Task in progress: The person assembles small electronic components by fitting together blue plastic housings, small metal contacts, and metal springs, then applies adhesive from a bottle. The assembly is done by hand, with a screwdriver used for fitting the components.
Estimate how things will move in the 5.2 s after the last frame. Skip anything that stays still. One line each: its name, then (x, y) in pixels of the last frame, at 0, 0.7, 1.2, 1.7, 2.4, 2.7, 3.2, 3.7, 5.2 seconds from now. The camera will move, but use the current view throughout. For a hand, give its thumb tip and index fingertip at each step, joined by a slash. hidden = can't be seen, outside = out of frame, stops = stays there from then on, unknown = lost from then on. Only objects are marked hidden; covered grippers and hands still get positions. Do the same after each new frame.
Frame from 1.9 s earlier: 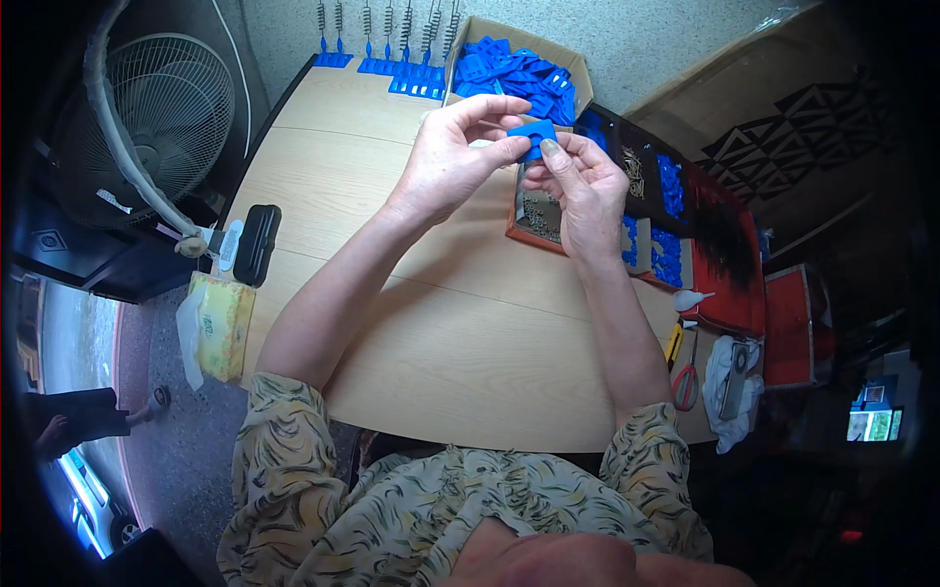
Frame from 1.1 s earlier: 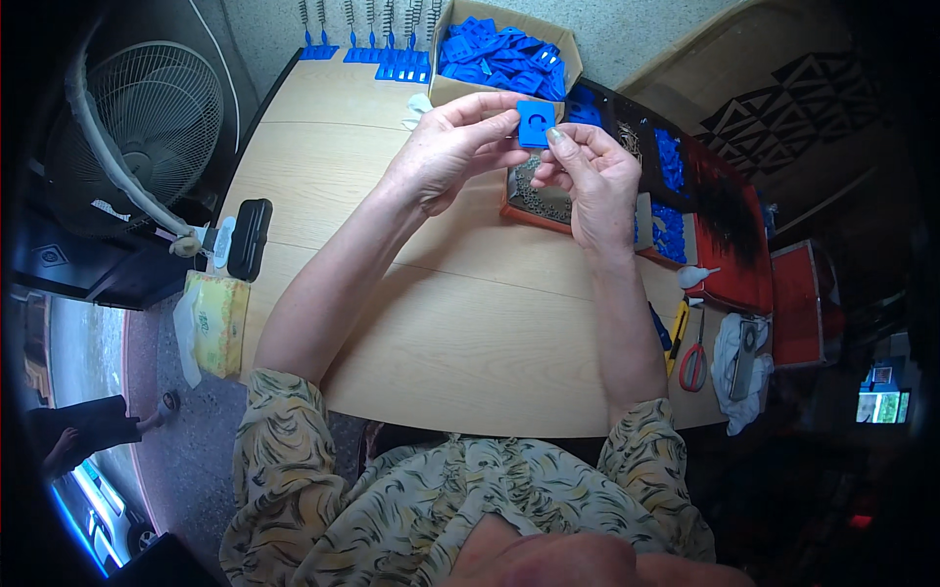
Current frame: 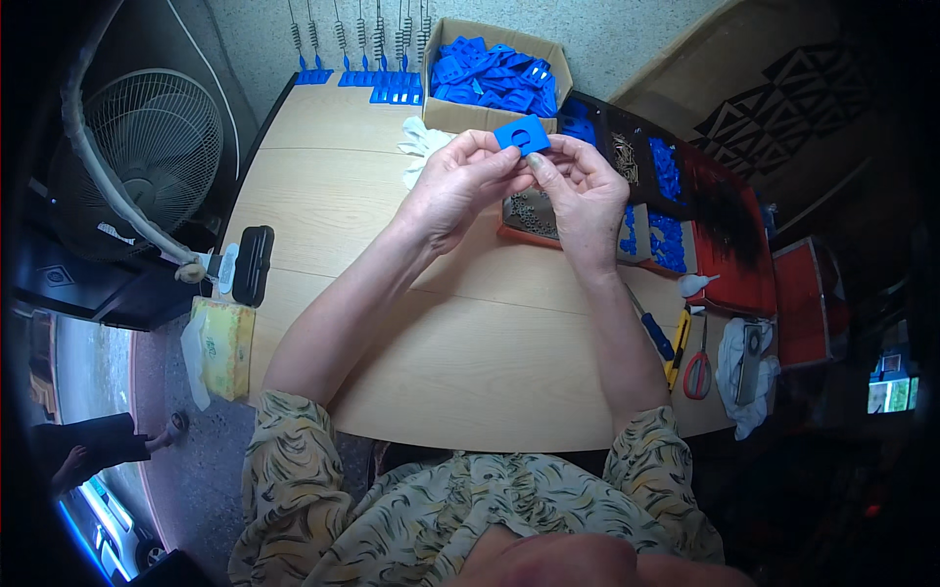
blue plastic plate with stem: (521, 138) (528, 149) (531, 156) (531, 158) (525, 178) (506, 202) (487, 242) (487, 239) (510, 149)
left hand: (515, 148)/(511, 150) (521, 159)/(511, 157) (523, 166)/(512, 164) (523, 168)/(512, 167) (519, 163)/(515, 162) (502, 220)/(500, 179) (484, 263)/(478, 222) (473, 241)/(473, 228) (486, 144)/(491, 133)
right hand: (537, 158)/(541, 139) (540, 156)/(547, 140) (538, 163)/(545, 156) (539, 164)/(545, 159) (529, 177)/(534, 154) (513, 199)/(520, 185) (494, 237)/(502, 233) (495, 235)/(504, 232) (534, 147)/(529, 141)

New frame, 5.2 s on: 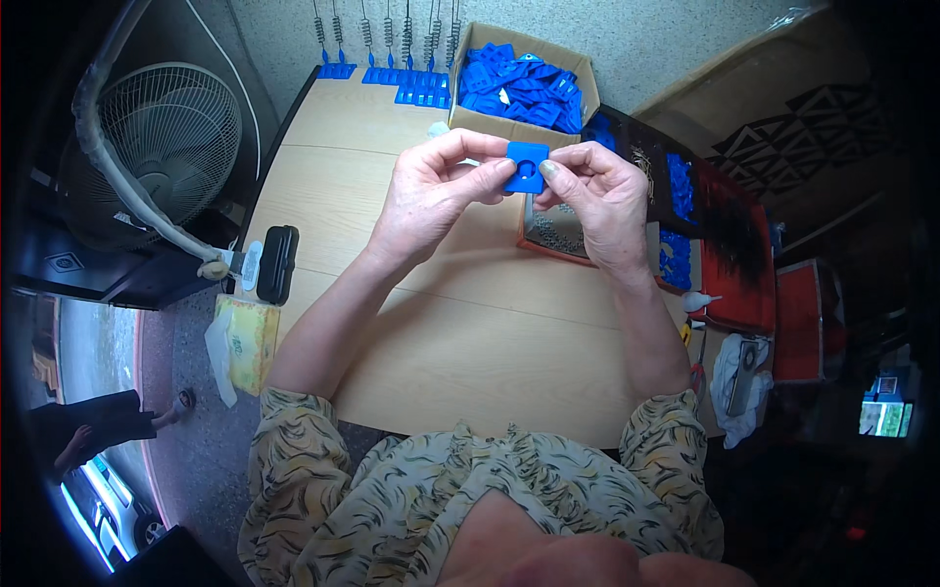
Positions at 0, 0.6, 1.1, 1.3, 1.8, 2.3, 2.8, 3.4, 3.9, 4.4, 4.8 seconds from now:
blue plastic plate with stem: (526, 167) (522, 157) (512, 153) (512, 154) (512, 155) (524, 162) (523, 166) stops
left hand: (504, 163)/(509, 151) (503, 151)/(505, 141) (495, 146)/(496, 141) (494, 147)/(495, 141) (495, 150)/(495, 143) (504, 160)/(507, 148) (507, 165)/(509, 155) (497, 152)/(507, 154) (502, 161)/(504, 158) stops
right hand: (548, 167)/(545, 160) (545, 152)/(541, 149) (531, 147)/(528, 148) (531, 146)/(527, 149) (530, 149)/(529, 151) (544, 163)/(542, 156) (535, 165)/(540, 160) (533, 165)/(539, 162) (530, 163)/(537, 160) stops

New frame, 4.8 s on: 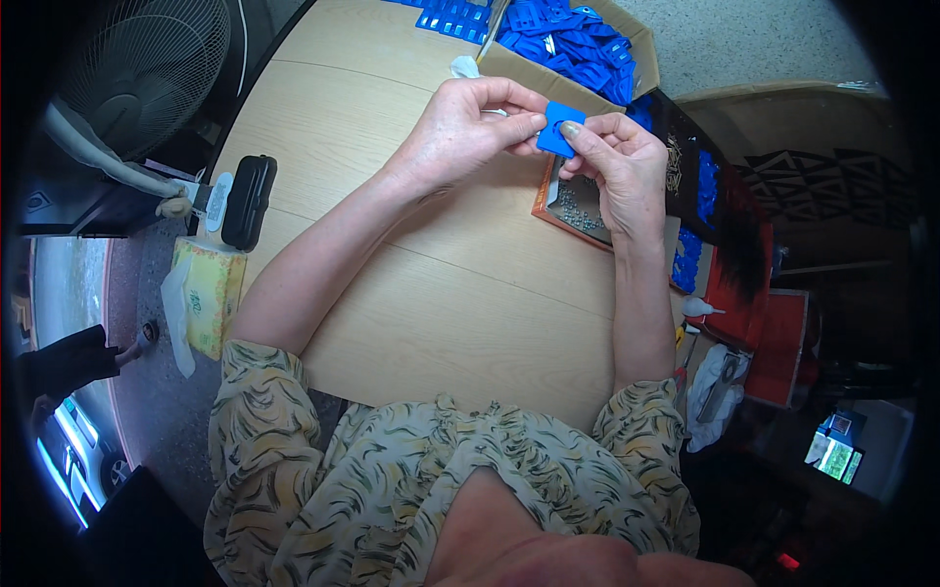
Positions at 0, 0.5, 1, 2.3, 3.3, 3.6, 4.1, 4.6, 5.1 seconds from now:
blue plastic plate with stem: (560, 129) (554, 128) (561, 137) (517, 274) (514, 281) (509, 278) (526, 291) (514, 276) (518, 280)
left hand: (539, 120)/(541, 112) (539, 121)/(537, 115) (545, 133)/(543, 119) (518, 271)/(517, 259) (512, 274)/(509, 264) (506, 273)/(505, 262) (519, 291)/(522, 279) (507, 262)/(506, 258) (520, 269)/(514, 265)
right hand: (572, 129)/(578, 126) (567, 123)/(571, 125) (571, 144)/(577, 138) (530, 277)/(532, 272) (524, 286)/(526, 281) (516, 286)/(525, 285) (535, 293)/(543, 286) (540, 279)/(528, 274) (528, 282)/(530, 278)

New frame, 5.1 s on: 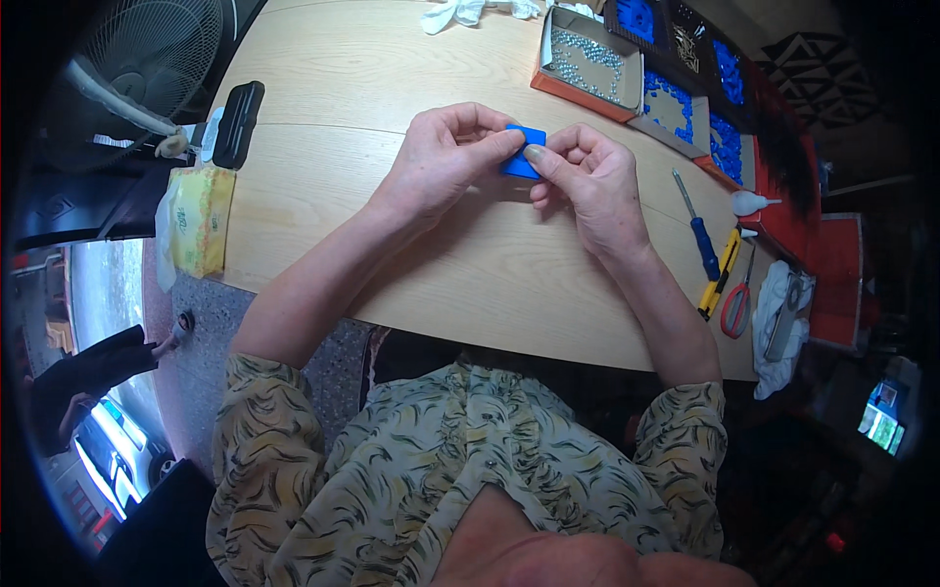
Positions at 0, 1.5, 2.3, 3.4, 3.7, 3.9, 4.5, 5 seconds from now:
blue plastic plate with stem: (523, 151) (535, 141) (539, 155) (528, 160) (522, 150) (521, 149) (548, 136) (558, 133)
left hand: (521, 133)/(517, 137) (521, 151)/(522, 125) (523, 170)/(529, 148) (523, 146)/(523, 140) (519, 137)/(515, 132) (519, 135)/(515, 131) (495, 105)/(513, 114) (517, 131)/(522, 122)
right hand: (535, 150)/(540, 151) (547, 150)/(556, 143) (539, 175)/(570, 169) (541, 151)/(550, 164) (531, 148)/(539, 154) (530, 151)/(538, 153) (568, 135)/(557, 137) (585, 132)/(567, 139)

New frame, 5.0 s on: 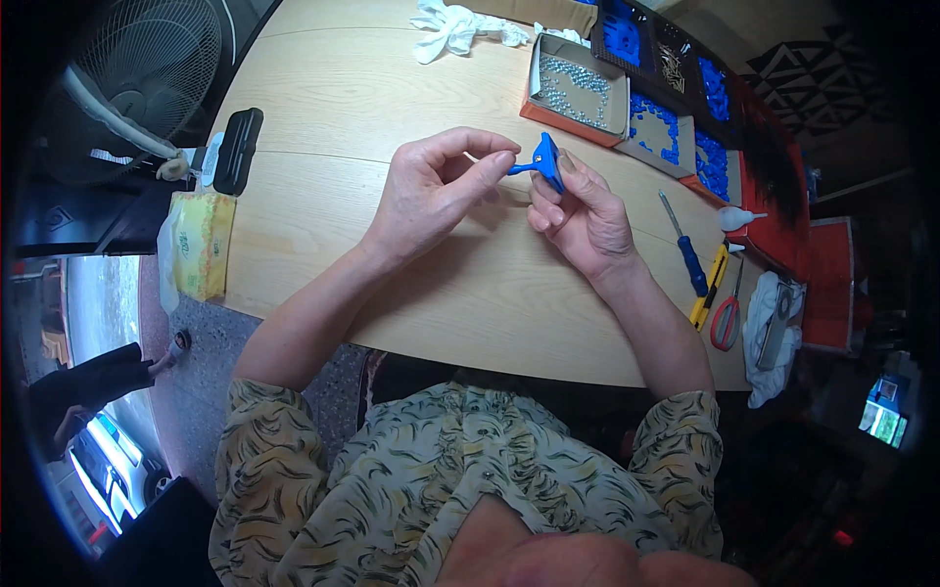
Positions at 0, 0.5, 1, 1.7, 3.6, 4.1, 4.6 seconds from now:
blue plastic plate with stem: (545, 163) (536, 180) (520, 185) (507, 167) (456, 132) (456, 123) (448, 121)
left hand: (506, 163)/(511, 153) (514, 176)/(524, 158) (511, 176)/(520, 166) (499, 156)/(506, 152) (434, 112)/(453, 111) (434, 109)/(455, 106) (425, 103)/(445, 108)
right hand: (571, 161)/(554, 168) (555, 178)/(543, 169) (527, 189)/(536, 182) (548, 173)/(553, 172) unknown

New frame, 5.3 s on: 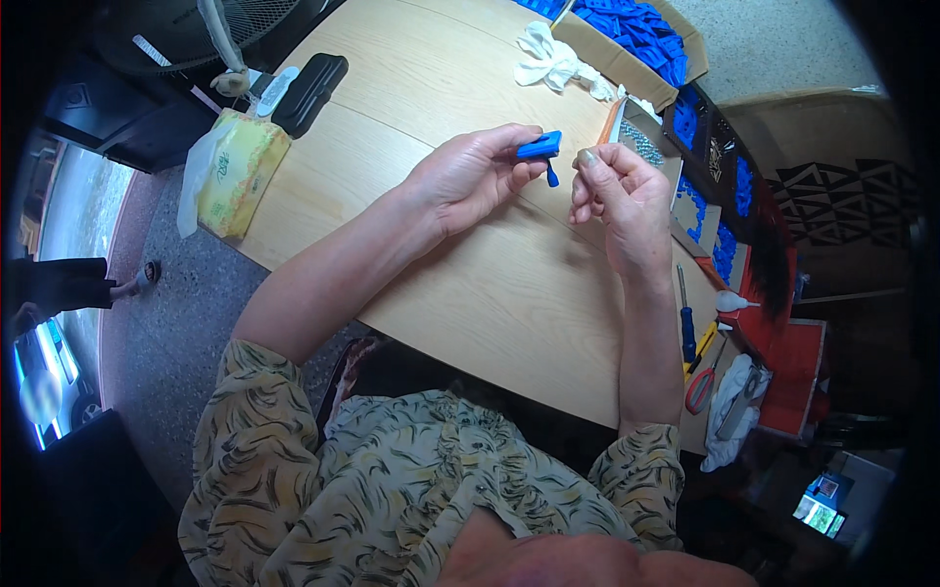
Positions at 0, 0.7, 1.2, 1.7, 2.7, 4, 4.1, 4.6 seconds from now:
blue plastic plate with stem: (539, 148) (561, 152) (572, 151) (576, 152) (547, 152) stops
left hand: (529, 127)/(540, 138) (557, 150)/(559, 133) (554, 161)/(562, 132) (557, 164)/(568, 134) (542, 150)/(552, 142) (550, 137)/(551, 146) stops
right hand: (586, 155)/(574, 163) (569, 154)/(574, 151) (574, 161)/(589, 156) (570, 171)/(598, 164) (554, 156)/(562, 155) (563, 148)/(556, 150) (569, 147)/(558, 149) (557, 154)/(556, 154)

